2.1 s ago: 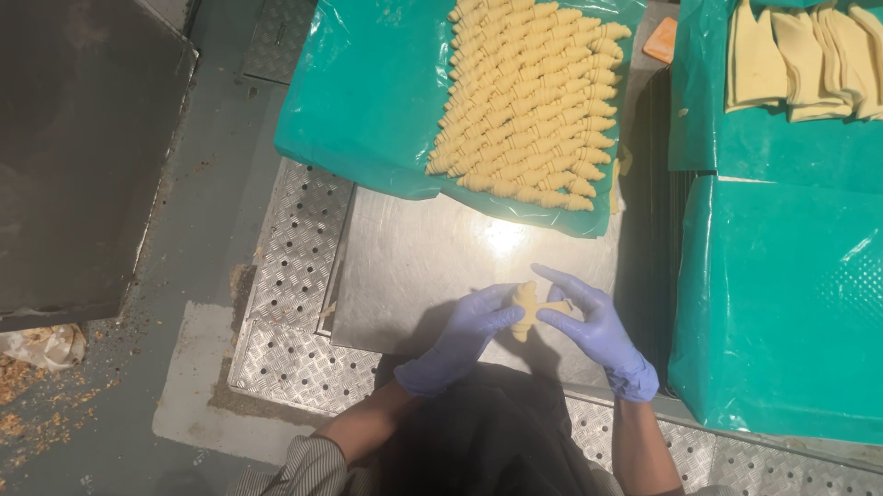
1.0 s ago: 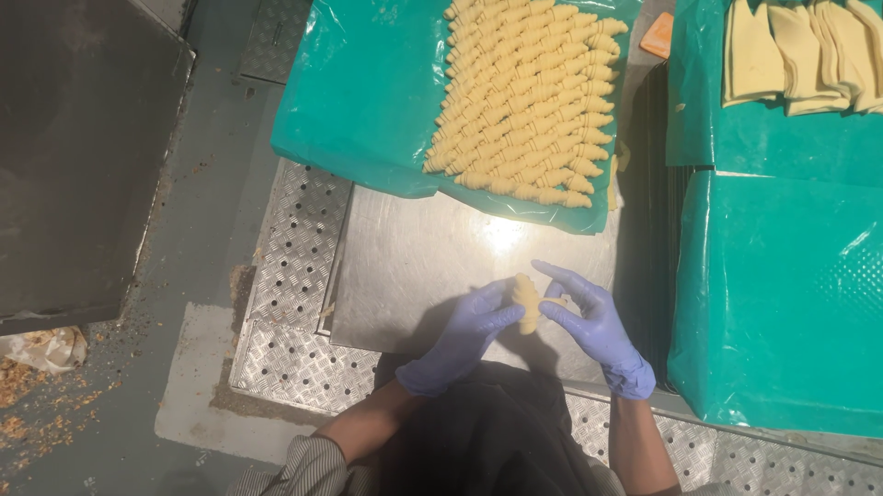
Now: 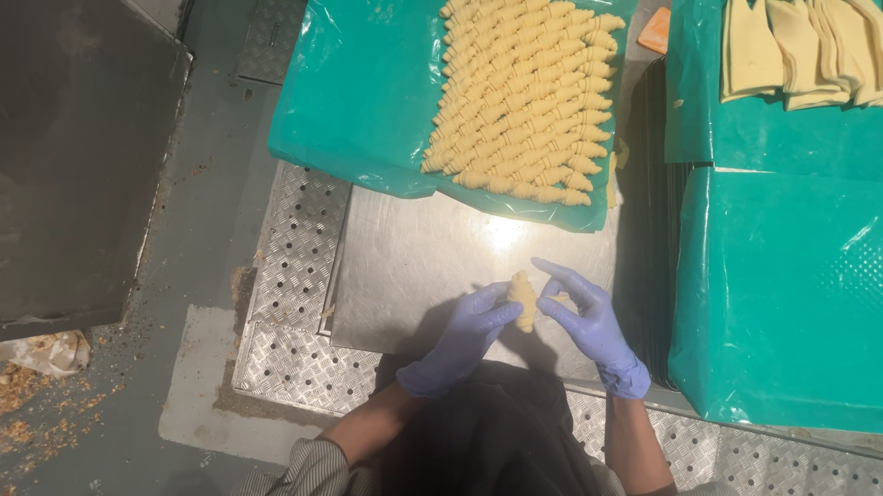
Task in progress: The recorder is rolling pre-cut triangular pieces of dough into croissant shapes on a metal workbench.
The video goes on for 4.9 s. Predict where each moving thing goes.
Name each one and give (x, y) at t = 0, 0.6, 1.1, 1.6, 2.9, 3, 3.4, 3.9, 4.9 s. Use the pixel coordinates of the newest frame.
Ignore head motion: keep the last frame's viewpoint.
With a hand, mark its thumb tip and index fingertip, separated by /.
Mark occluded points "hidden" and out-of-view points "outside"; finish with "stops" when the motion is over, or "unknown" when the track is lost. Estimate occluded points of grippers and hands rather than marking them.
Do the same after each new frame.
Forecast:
rolled dough croissant: (523, 300) (522, 298) (522, 298) (527, 274) outside stops
piece of croissant dough: hidden hidden hidden hidden outside outside outside outside (456, 331)
left hand: (515, 307)/(527, 291) (517, 306)/(528, 281) (516, 307)/(528, 285) (525, 280)/(535, 263) (418, 10)/outside (432, 43)/(427, 52) (474, 268)/(476, 262) (481, 304)/(482, 298) (448, 326)/(461, 318)
right hand: (536, 307)/(534, 266) (532, 300)/(533, 261) (535, 293)/(534, 258) (543, 266)/(557, 230) unknown

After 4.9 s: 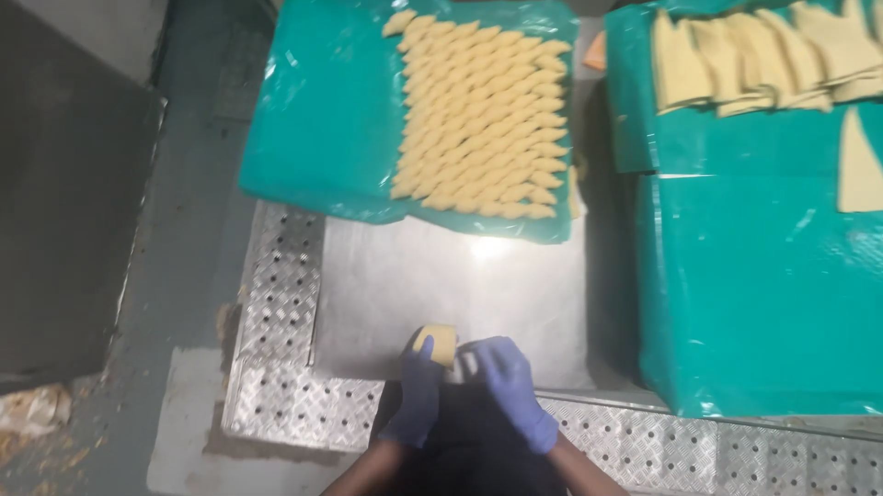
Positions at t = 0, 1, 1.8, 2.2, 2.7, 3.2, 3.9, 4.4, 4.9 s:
piece of croissant dough: (437, 343) (464, 338) (452, 333) (458, 316) (461, 313) (454, 324) (455, 326) stops
left hand: (430, 339)/(442, 330) (437, 350)/(454, 347) (472, 405)/(467, 361) (472, 405)/(470, 361) (477, 407)/(471, 359) (425, 372)/(430, 356) (441, 369)/(437, 368) (439, 367)/(444, 354) (451, 383)/(441, 372)
right hand: (476, 351)/(467, 349) (476, 316)/(462, 316) (452, 313)/(443, 317) (456, 252)/(446, 260) (461, 225)/(454, 231) (470, 386)/(465, 361) (465, 376)/(464, 368) (471, 376)/(471, 365) (463, 383)/(471, 372)

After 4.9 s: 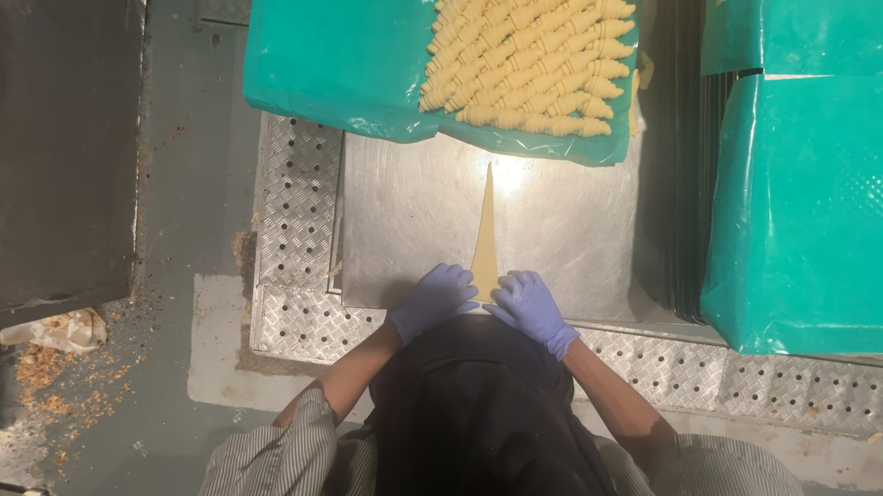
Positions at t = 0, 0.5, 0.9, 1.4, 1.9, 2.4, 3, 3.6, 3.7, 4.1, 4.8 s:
left hand: (474, 307)/(464, 296) (477, 297)/(468, 290) (476, 292)/(475, 277) (470, 290)/(469, 288) (468, 292)/(478, 286) (470, 287)/(472, 282) (478, 289)/(478, 277) (478, 286)/(474, 273) (479, 287)/(474, 272) (478, 284)/(475, 270) (479, 271)/(478, 252)
right hand: (487, 308)/(497, 296) (488, 296)/(496, 286) (485, 301)/(488, 293) (486, 299)/(487, 290) (487, 296)/(489, 284) (486, 292)/(488, 281) (486, 291)/(487, 277) (488, 288)/(487, 272) (487, 288)/(487, 273) (484, 284)/(485, 270) (484, 270)/(484, 251)

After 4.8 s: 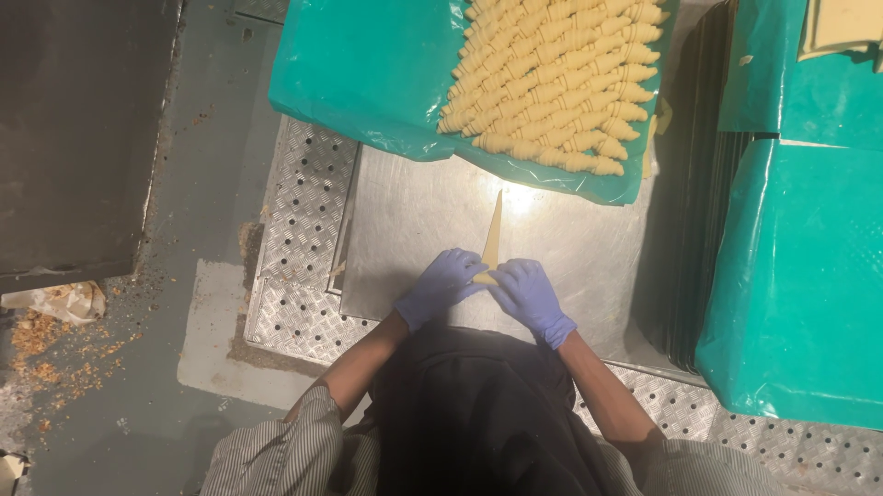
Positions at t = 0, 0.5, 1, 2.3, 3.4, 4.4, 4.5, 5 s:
piece of croissant dough: (490, 259) (494, 254) (513, 257) (540, 274) (539, 270) stops
left hand: (484, 288)/(484, 270) (492, 276)/(500, 249) (503, 257)/(517, 250) (529, 278)/(543, 257) (531, 279)/(544, 256) (531, 278)/(546, 259) (531, 279)/(545, 263) (527, 275)/(541, 256)
right hand: (489, 288)/(491, 270) (496, 276)/(505, 248) (519, 267)/(520, 221) (552, 278)/(557, 226) (550, 279)/(554, 229) (549, 275)/(551, 229) (546, 275)/(547, 228) (550, 265)/(554, 222)

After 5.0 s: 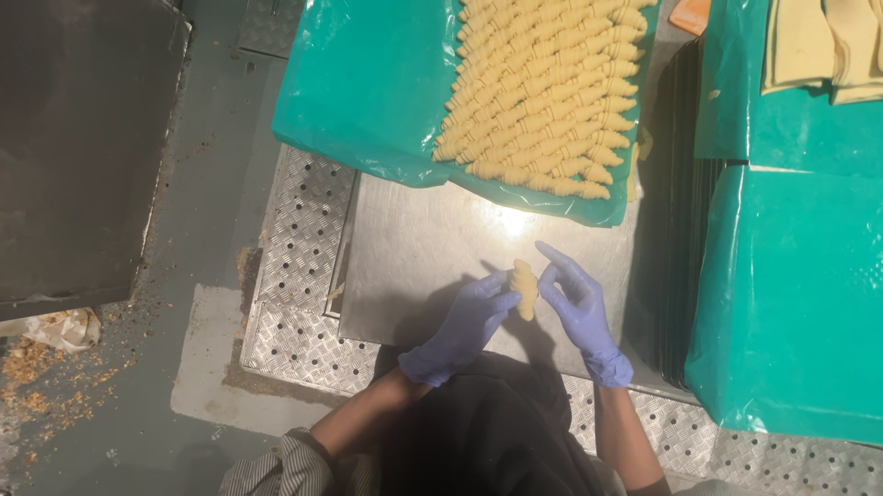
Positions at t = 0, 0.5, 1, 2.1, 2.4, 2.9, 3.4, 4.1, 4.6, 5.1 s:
piece of croissant dough: (524, 288) (525, 232) outside outside outside outside outside hidden hidden hidden
piece of croissant dough: hidden hidden hidden outside outside outside (522, 319) (483, 324) (478, 305) (481, 298)
left hand: (514, 299)/(528, 280) (514, 239)/(527, 229) outside (464, 213)/(464, 219) (487, 274)/(487, 275) (543, 301)/(545, 304) (510, 313)/(528, 303) (473, 337)/(480, 343) (484, 381)/(485, 345) (482, 380)/(489, 337)
right hand: (536, 288)/(540, 246) (536, 244)/(544, 211) (550, 242)/(555, 223) outside outside outside (548, 313)/(557, 288) (487, 298)/(474, 295) (479, 294)/(469, 292) (485, 259)/(474, 261)

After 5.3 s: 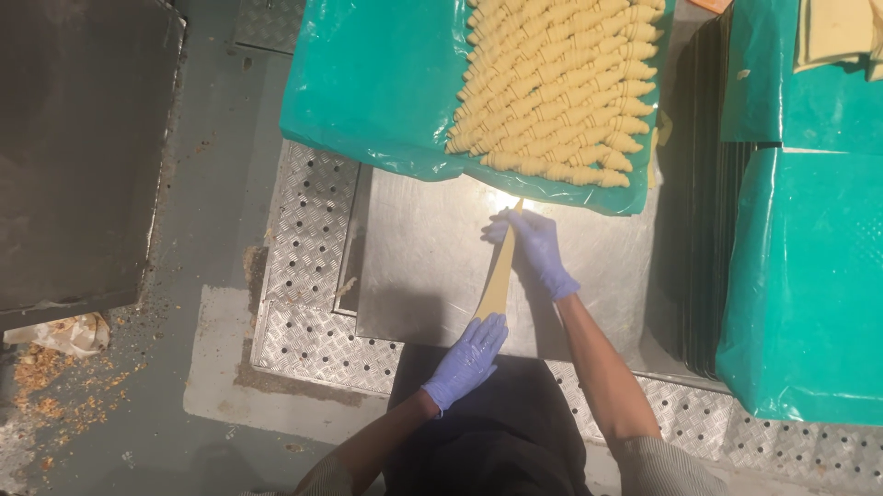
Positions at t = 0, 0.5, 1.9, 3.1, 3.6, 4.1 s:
left hand: (495, 366)/(503, 325) (496, 367)/(503, 324) (487, 328)/(492, 315) (490, 328)/(490, 313) (483, 327)/(483, 323) (484, 324)/(489, 317)
right hand: (505, 213)/(495, 217) (516, 167)/(506, 173) (508, 331)/(507, 320) (494, 329)/(505, 314) stops

